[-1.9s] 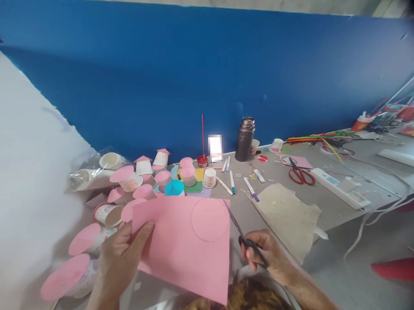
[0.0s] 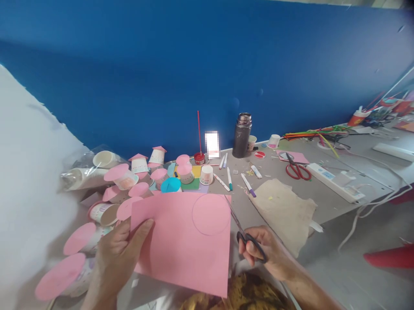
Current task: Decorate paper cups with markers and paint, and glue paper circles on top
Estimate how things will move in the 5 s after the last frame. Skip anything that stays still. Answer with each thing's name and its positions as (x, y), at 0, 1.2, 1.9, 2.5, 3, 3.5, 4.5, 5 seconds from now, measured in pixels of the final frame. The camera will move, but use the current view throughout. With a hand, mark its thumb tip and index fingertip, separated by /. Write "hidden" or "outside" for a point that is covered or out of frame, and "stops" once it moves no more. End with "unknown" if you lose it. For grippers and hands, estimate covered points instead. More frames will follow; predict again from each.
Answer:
pink paper sheet with a drawn circle: (184, 239) (184, 241) (183, 243) (181, 246) (181, 247) (182, 248) (180, 246) (179, 246)
left hand: (148, 219)/(150, 218) (147, 220)/(149, 218) (146, 221)/(148, 217) (144, 217)/(147, 215) (143, 213)/(145, 211) (148, 214)/(149, 208) (152, 207)/(150, 217) (152, 208)/(149, 216)
right hand: (246, 245)/(239, 257) (246, 245)/(237, 259) (246, 249)/(240, 262) (245, 249)/(243, 265) (244, 251)/(247, 267) (245, 250)/(244, 265) (247, 249)/(248, 263) (248, 251)/(250, 264)

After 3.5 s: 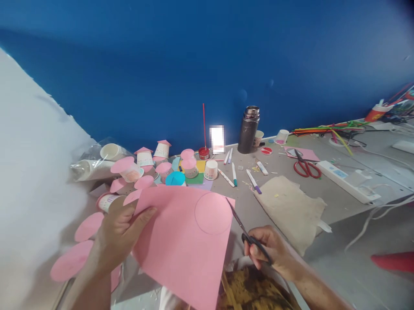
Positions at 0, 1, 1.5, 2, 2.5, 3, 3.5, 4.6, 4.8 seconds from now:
pink paper sheet with a drawn circle: (186, 241) (183, 239) (183, 239) (191, 235) (219, 198) (209, 201) (211, 201) (206, 203) (206, 202)
black-handled scissors: (249, 237) (251, 236) (251, 237) (249, 185) (255, 188) (256, 222) (250, 250) (240, 251) (240, 251)
left hand: (152, 207)/(154, 201) (156, 200)/(154, 210) (156, 201)/(154, 209) (193, 188)/(194, 194) (213, 241)/(211, 247) (220, 221)/(213, 213) (221, 222)/(220, 221) (216, 224)/(212, 215) (218, 225)/(210, 211)
right hand: (249, 247)/(248, 261) (252, 246)/(251, 259) (252, 248)/(253, 260) (238, 205)/(233, 193) (242, 193)/(245, 194) (250, 226)/(246, 233) (250, 252)/(243, 272) (237, 256)/(235, 274) (237, 256)/(235, 274)

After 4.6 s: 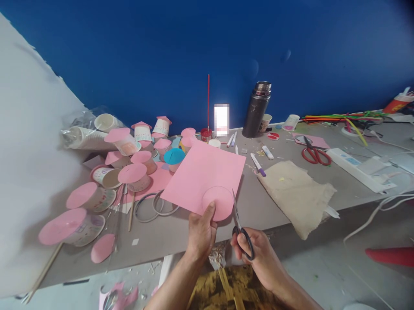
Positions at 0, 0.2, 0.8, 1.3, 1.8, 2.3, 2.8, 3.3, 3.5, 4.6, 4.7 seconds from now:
pink paper sheet with a drawn circle: (206, 179) (205, 179) (206, 179) (206, 180) (208, 180) (210, 180) (213, 180) (214, 180) (214, 181) (222, 185) (224, 186)
black-handled scissors: (239, 229) (239, 229) (241, 231) (242, 234) (242, 236) (243, 237) (243, 238) (242, 240) stops
left hand: (215, 200)/(211, 192) (218, 202)/(209, 189) (215, 200)/(211, 190) (215, 201)/(211, 192) (214, 202)/(213, 198) (213, 205)/(213, 199) (212, 206)/(211, 198) (211, 208)/(211, 201) (210, 209)/(210, 203) (210, 212)/(210, 202) (210, 212)/(211, 201)
right hand: (236, 233)/(232, 251) (236, 232)/(232, 251) (237, 235)/(238, 258) (238, 239)/(243, 265) (239, 240)/(239, 262) (240, 242)/(239, 264) (240, 246)/(240, 266) unknown

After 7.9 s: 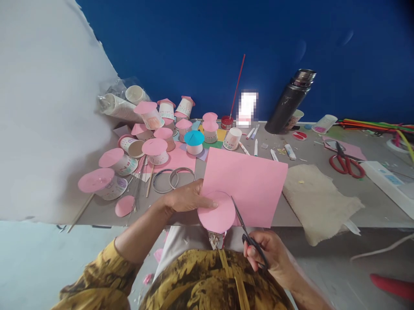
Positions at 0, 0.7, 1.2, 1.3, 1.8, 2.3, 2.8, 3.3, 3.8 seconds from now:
pink paper sheet with a drawn circle: (243, 187) (246, 190) (247, 193) (247, 193) (249, 193) (249, 195) (247, 198) (249, 193) (245, 197)
left hand: (220, 207)/(229, 197) (218, 211)/(230, 200) (219, 216)/(229, 206) (219, 216)/(229, 206) (220, 217)/(229, 210) (220, 217)/(227, 212) (218, 220)/(228, 211) (220, 203)/(222, 198) (224, 202)/(221, 205)
right hand: (246, 246)/(247, 260) (243, 250)/(249, 261) (244, 252)/(247, 262) (244, 253)/(246, 261) (244, 251)/(249, 261) (242, 252)/(250, 262) (243, 257)/(251, 264) (245, 244)/(251, 258) (241, 244)/(243, 258)

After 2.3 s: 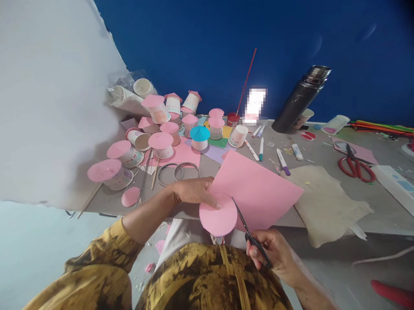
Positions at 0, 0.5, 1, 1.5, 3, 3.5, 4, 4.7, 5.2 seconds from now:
pink paper sheet with a drawn circle: (254, 192) (252, 195) (254, 191) (249, 194) (251, 195) (252, 195) (252, 195) (254, 198) (256, 200)
black-handled scissors: (250, 235) (250, 238) (251, 231) stops
left hand: (223, 212)/(231, 208) (222, 215)/(232, 207) (225, 198)/(225, 194) (228, 198)/(224, 201) (226, 197)/(224, 199) (227, 197)/(224, 200) (228, 197)/(226, 198) (228, 202)/(227, 201) (230, 203)/(228, 204)
right hand: (244, 248)/(252, 258) (245, 253)/(252, 260) (248, 240)/(252, 255) (243, 239)/(244, 254) (245, 240)/(248, 256) (247, 238)/(245, 251) stops

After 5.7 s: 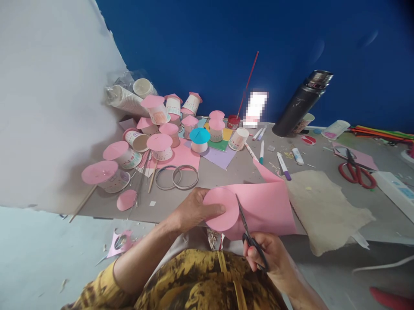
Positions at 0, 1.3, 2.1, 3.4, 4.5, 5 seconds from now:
pink paper sheet with a drawn circle: (259, 207) (263, 211) (265, 217) (258, 209) (262, 213) (263, 214)
left hand: (230, 210)/(228, 212) (228, 214)/(223, 215) (226, 218)/(223, 214) (216, 204)/(211, 207) (217, 209)/(210, 213) (217, 210)/(207, 213)

